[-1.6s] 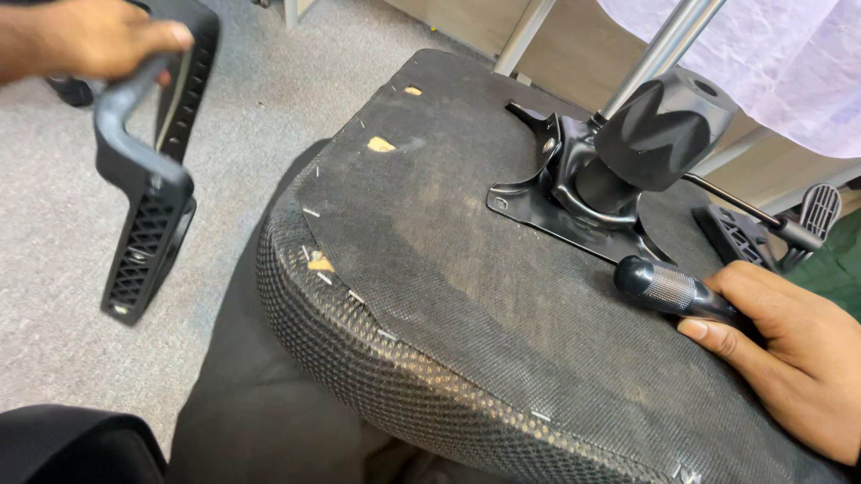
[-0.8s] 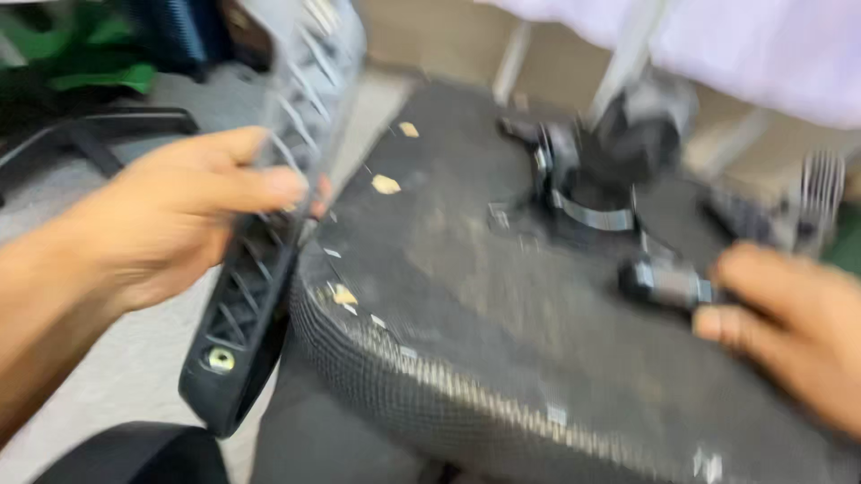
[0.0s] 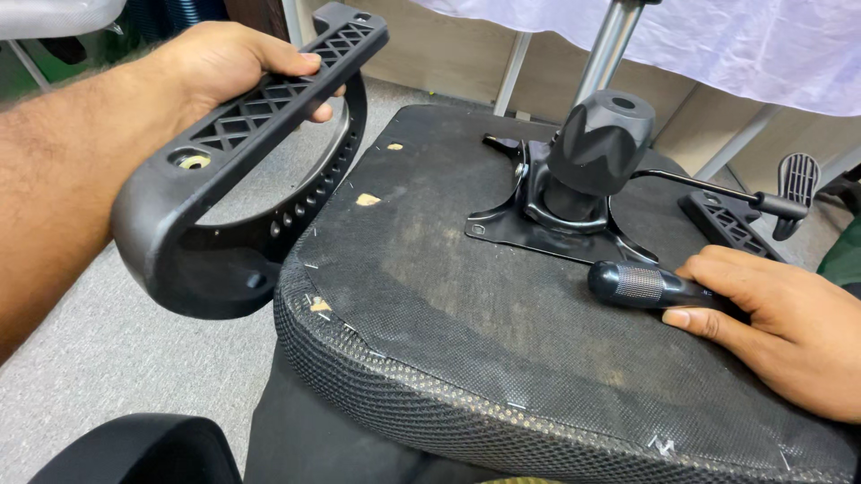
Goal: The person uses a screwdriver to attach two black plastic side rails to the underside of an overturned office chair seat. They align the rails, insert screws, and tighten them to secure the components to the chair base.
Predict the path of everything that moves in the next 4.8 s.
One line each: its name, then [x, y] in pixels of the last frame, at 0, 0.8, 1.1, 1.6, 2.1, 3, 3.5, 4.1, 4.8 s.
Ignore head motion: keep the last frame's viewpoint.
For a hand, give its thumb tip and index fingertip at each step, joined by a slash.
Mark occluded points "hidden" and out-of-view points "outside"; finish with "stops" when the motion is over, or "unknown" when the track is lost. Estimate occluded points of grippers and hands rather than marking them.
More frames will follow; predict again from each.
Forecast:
black plastic armrest rail: [256, 124] [294, 120] [329, 158] [329, 210] [351, 235] [365, 239] [366, 220] [357, 201] [372, 220]
black-handled screwdriver: [659, 289] [656, 287] [659, 285] [656, 284] [651, 286] [637, 268] stops
left hand: [306, 47]/[324, 64] [360, 82]/[364, 109] [371, 113]/[380, 129] [364, 161]/[375, 164] [400, 183]/[384, 178] [398, 166]/[386, 148] [403, 146]/[385, 130] [387, 145]/[376, 146] [415, 174]/[402, 156]
right hand: [667, 318]/[686, 309] [663, 316]/[676, 304] [664, 315]/[676, 301] [661, 314]/[676, 299] [656, 312]/[676, 295] [651, 293]/[665, 274] [650, 289]/[668, 271] [646, 290]/[665, 278] [649, 292]/[667, 283]

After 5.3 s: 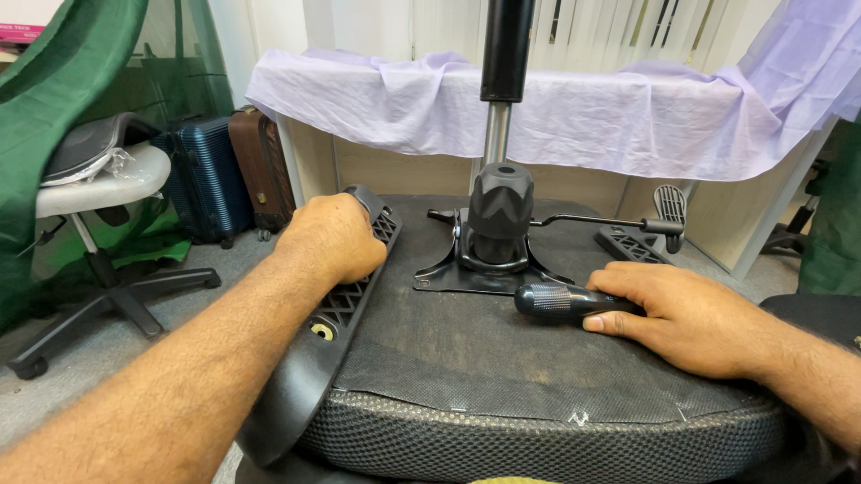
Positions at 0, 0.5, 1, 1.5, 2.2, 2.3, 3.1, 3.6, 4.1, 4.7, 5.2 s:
black plastic armrest rail: [339, 301] [338, 294] [336, 302] [335, 304] [319, 339] [319, 339] [328, 293] [331, 294] [323, 305] [296, 329] [301, 334]
black-handled screwdriver: [574, 302] [574, 300] [574, 301] [572, 304] [573, 300] [572, 301] [570, 302] [570, 301] [574, 296] [597, 91] [446, 90]
left hand: [366, 247]/[361, 237] [359, 250]/[358, 242] [382, 256]/[372, 254] [383, 260]/[356, 247] [485, 283]/[484, 266] [488, 287]/[488, 267] [376, 191]/[368, 207] [373, 193]/[371, 205] [375, 193]/[379, 204] [355, 205]/[361, 222] [349, 196]/[357, 218]
right hand: [582, 323]/[595, 307] [582, 320]/[601, 315] [581, 321]/[595, 308] [582, 323]/[595, 310] [581, 320]/[593, 307] [584, 321]/[590, 306] [581, 322]/[593, 311] [578, 323]/[589, 309] [582, 319]/[601, 314] [595, 93]/[572, 102] [433, 90]/outside

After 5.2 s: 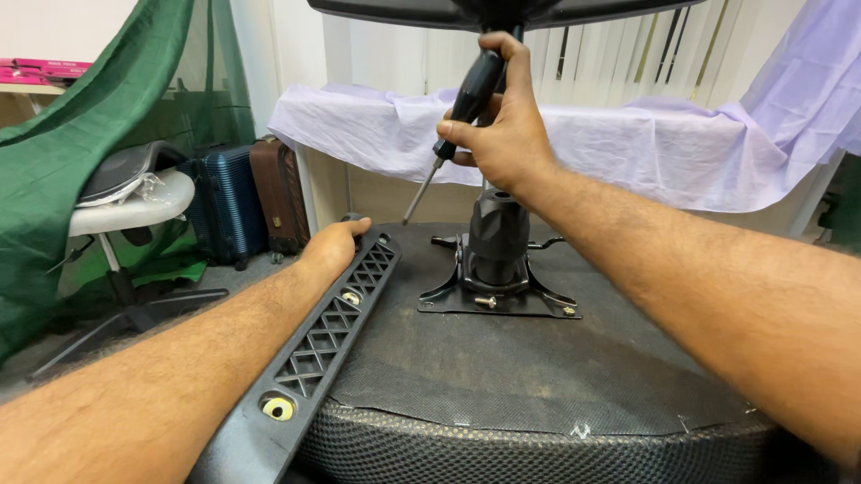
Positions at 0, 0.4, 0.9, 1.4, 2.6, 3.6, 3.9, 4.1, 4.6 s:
black-handled screwdriver: [457, 124] [444, 152] [439, 154] [439, 162] [420, 162] [378, 183] [453, 123] [445, 147] [437, 162]
right hand: [445, 124]/[483, 42] [437, 147]/[465, 98] [433, 153]/[458, 102] [449, 115]/[469, 122] [436, 153]/[425, 109] [390, 204]/[379, 165] [453, 110]/[469, 43] [453, 129]/[467, 81] [444, 144]/[454, 107]

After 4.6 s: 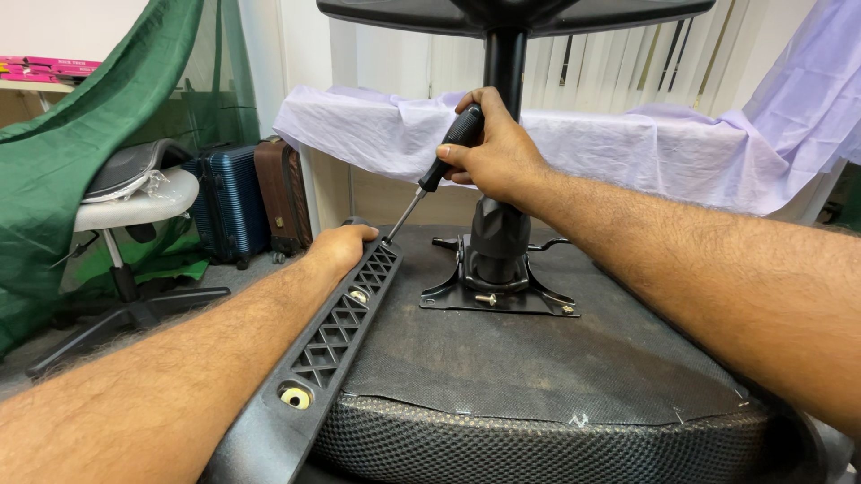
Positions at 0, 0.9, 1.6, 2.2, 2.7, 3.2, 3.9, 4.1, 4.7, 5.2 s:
black-handled screwdriver: [441, 164] [445, 166] [444, 167] [436, 150] [476, 139] [477, 240] [469, 260] [459, 256] [457, 252] [451, 250]
left hand: [370, 230]/[374, 242] [371, 230]/[374, 242] [371, 229]/[375, 244] [373, 231]/[374, 245] [372, 230]/[364, 242] [374, 224]/[364, 236] [374, 222]/[368, 233] [376, 218]/[373, 234] [374, 211]/[372, 233] [370, 195]/[370, 229]
right hand: [448, 146]/[458, 110] [454, 127]/[468, 134] [451, 132]/[460, 142] [447, 113]/[452, 93] [457, 70]/[447, 44] [394, 237]/[395, 224] [388, 229]/[401, 232] [388, 228]/[406, 236] [389, 231]/[400, 237] [377, 217]/[403, 226]

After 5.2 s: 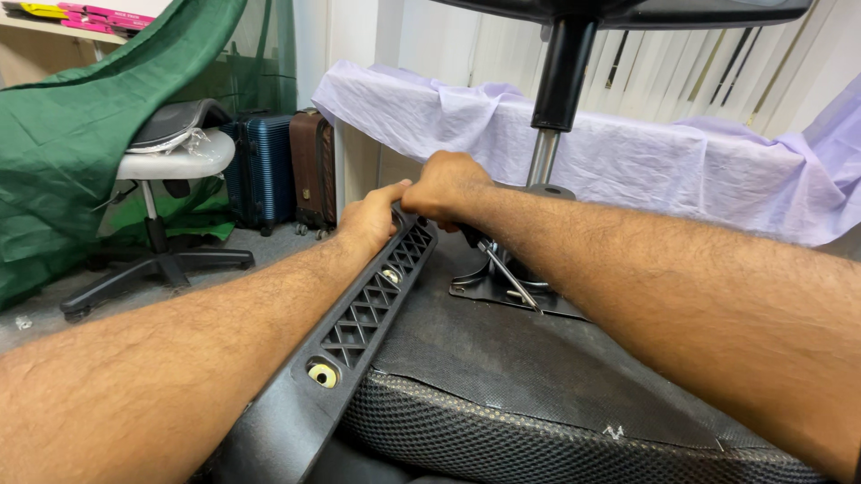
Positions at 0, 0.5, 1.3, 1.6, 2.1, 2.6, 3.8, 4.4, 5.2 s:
black plastic armrest rail: [357, 323] [345, 325] [340, 321] stops
black-handled screwdriver: [482, 243] [642, 237] [672, 322] [679, 316] [658, 325] [662, 322] [647, 332] [654, 329] [664, 325]
small metal screw: hidden [533, 204] [582, 301] [583, 298] [559, 293] [558, 290] [554, 310] stops
left hand: [404, 179]/[399, 213] [400, 181]/[391, 215] [402, 189]/[393, 220] [400, 189]/[392, 218] [400, 189]/[394, 219] [400, 191]/[391, 219] [399, 193]/[391, 220] [401, 192]/[395, 220] [411, 229]/[381, 238]
right hand: [412, 202]/[436, 214] [520, 188]/[530, 204] [578, 284]/[574, 292] [586, 282]/[582, 285] [555, 297]/[557, 291] [558, 293]/[568, 278] [546, 311]/[549, 307] [521, 294]/[532, 286] [530, 296]/[540, 284]

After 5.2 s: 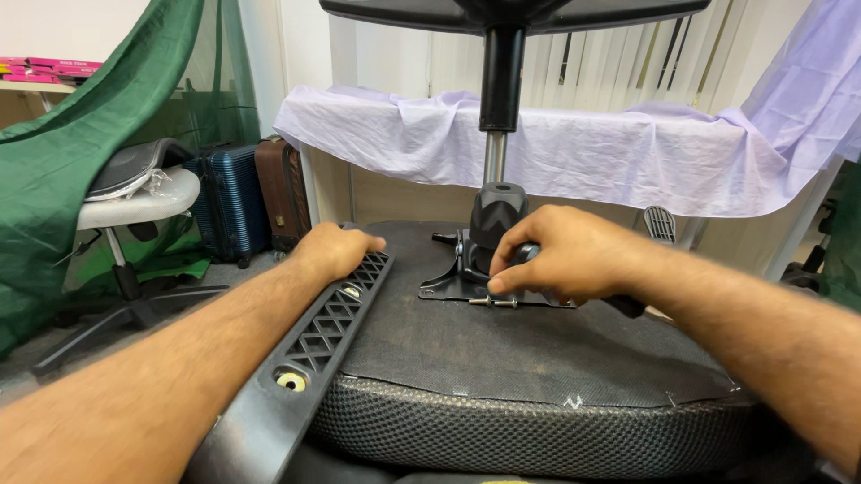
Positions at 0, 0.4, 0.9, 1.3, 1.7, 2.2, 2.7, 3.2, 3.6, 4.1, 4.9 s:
black plastic armrest rail: [320, 336] [302, 331] [289, 302] [308, 270] [299, 290] [288, 293] [300, 291] [288, 295] [284, 288] [283, 294] [264, 348]
black-handled screwdriver: [622, 304] [718, 289] hidden hidden hidden hidden hidden hidden hidden hidden hidden
small metal screw: [506, 302] [506, 302] [506, 302] [506, 302] [506, 302] [506, 302] [506, 302] [506, 302] [509, 301] [513, 298] [248, 336]
left hand: [381, 241]/[355, 254] [346, 298]/[351, 298] [326, 266]/[340, 275] [338, 245]/[344, 254] [333, 246]/[342, 265] [306, 264]/[322, 307] [299, 281]/[306, 268] [297, 363]/[283, 313] [291, 346]/[234, 319] [289, 352]/[223, 319] [301, 375]/[253, 320]
right hand: [495, 292]/[505, 279] [590, 286]/[595, 259] [644, 280]/[675, 265] [677, 282]/[681, 328] [677, 289]/[678, 334] [689, 293]/[699, 343] [685, 291]/[694, 312] [554, 251]/[560, 233] [485, 296]/[488, 283] [514, 296]/[524, 296] [252, 323]/[254, 321]

